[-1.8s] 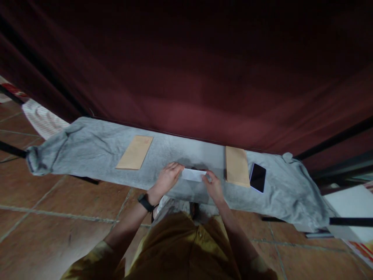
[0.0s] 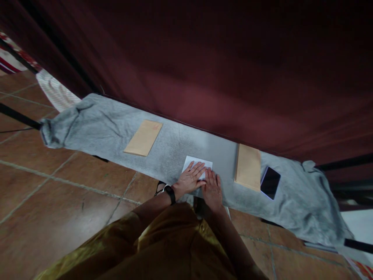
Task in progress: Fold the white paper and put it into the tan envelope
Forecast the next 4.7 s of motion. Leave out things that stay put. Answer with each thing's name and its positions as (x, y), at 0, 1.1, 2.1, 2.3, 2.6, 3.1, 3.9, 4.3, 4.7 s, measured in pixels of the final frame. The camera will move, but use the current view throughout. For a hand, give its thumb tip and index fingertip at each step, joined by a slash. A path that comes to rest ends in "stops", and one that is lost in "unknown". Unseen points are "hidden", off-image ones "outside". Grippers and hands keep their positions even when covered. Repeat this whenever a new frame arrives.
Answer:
left hand: (205, 184)/(206, 169) (198, 173)/(197, 162) (196, 170)/(195, 159) (193, 169)/(192, 158) (192, 169)/(191, 158) (194, 169)/(192, 158) (194, 170)/(191, 159) (194, 171)/(195, 161) (193, 170)/(197, 163)
right hand: (204, 183)/(206, 171) (205, 185)/(207, 174) (204, 185)/(206, 174) (206, 184)/(207, 174) (197, 172)/(199, 164) (200, 174)/(204, 165) (202, 186)/(206, 175) (203, 189)/(206, 178) (203, 190)/(206, 178)

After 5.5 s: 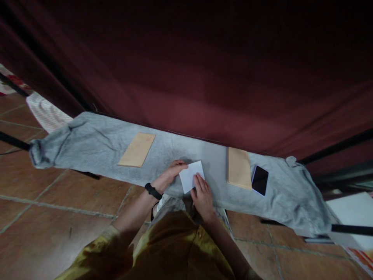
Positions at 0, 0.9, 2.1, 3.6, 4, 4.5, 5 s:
tan envelope: (137, 149) (137, 149) (137, 149) (137, 149) (137, 149) (137, 151) (144, 151)
right hand: (195, 190)/(195, 176) (207, 179)/(209, 175) (195, 175)/(195, 168) (186, 171)/(186, 164) (198, 178)/(199, 168) stops

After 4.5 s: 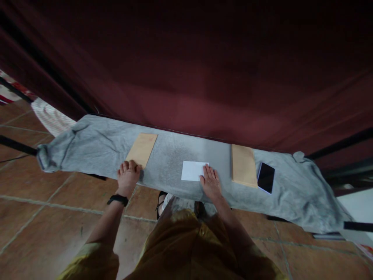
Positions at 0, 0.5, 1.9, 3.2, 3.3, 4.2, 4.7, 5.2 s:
white folded paper: (195, 171) (195, 171) (196, 171) (196, 171) (196, 171) (195, 171) (206, 166) (200, 178)
tan envelope: (139, 152) (147, 152) (156, 152) stops
left hand: (137, 166)/(133, 163) (144, 166)/(139, 163) (197, 179)/(193, 166) (191, 176)/(187, 165) (189, 177)/(186, 165) (188, 165)/(188, 163) (190, 161)/(188, 160) (193, 181)/(185, 166)
right hand: (202, 177)/(204, 167) (202, 177)/(204, 167) (204, 179)/(206, 169) (202, 176)/(205, 166) (204, 176)/(207, 167) (206, 177)/(208, 168) (208, 171)/(203, 167) (214, 182)/(212, 180)

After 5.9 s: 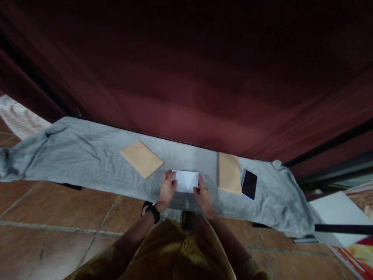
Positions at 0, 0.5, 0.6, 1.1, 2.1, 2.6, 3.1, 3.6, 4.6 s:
left hand: (174, 182)/(177, 173) (189, 193)/(191, 183) (189, 192)/(190, 182) (188, 194)/(194, 183) (193, 188)/(194, 178) (191, 185)/(189, 173) (185, 182)/(182, 172) (182, 181)/(177, 171) (197, 190)/(198, 181)
right hand: (195, 188)/(198, 177) (197, 186)/(197, 181) (196, 187)/(196, 181) (190, 188)/(188, 179) (193, 193)/(191, 180) (191, 190)/(191, 181) (189, 183)/(190, 175) (194, 184)/(197, 175) (197, 197)/(195, 189)

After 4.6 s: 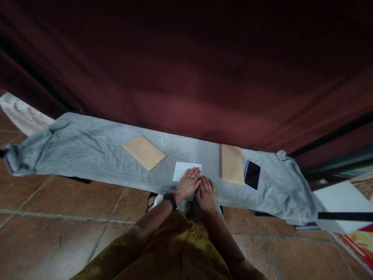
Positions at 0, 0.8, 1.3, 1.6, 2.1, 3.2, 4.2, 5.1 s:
left hand: (199, 181)/(201, 172) (202, 191)/(201, 179) (185, 182)/(179, 172) (188, 185)/(183, 174) (191, 188)/(188, 176) (199, 179)/(199, 169) (194, 186)/(197, 177) (185, 173)/(183, 163)
right hand: (200, 188)/(198, 180) (203, 191)/(198, 182) (203, 190)/(199, 182) (203, 190)/(199, 182) (204, 190)/(199, 182) (197, 188)/(197, 179) (196, 178)/(195, 170) (194, 177)/(196, 167)

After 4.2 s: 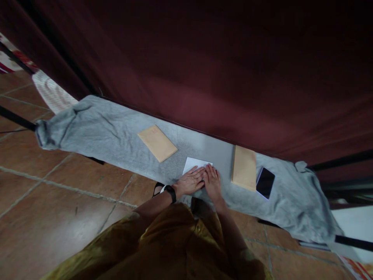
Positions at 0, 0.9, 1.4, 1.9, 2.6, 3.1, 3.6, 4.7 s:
white folded paper: (198, 170) (196, 169) (198, 169) (197, 168) (199, 172) (206, 166) (196, 171) (196, 172)
left hand: (203, 184)/(206, 175) (195, 169)/(194, 159) (195, 172)/(199, 163) (190, 165)/(190, 157) unknown
right hand: (206, 175)/(205, 167) (204, 174)/(207, 165) (197, 171)/(199, 163) (203, 173)/(209, 165) (197, 183)/(202, 171) (212, 171)/(207, 167) (210, 176)/(212, 168) (209, 177)/(208, 170)

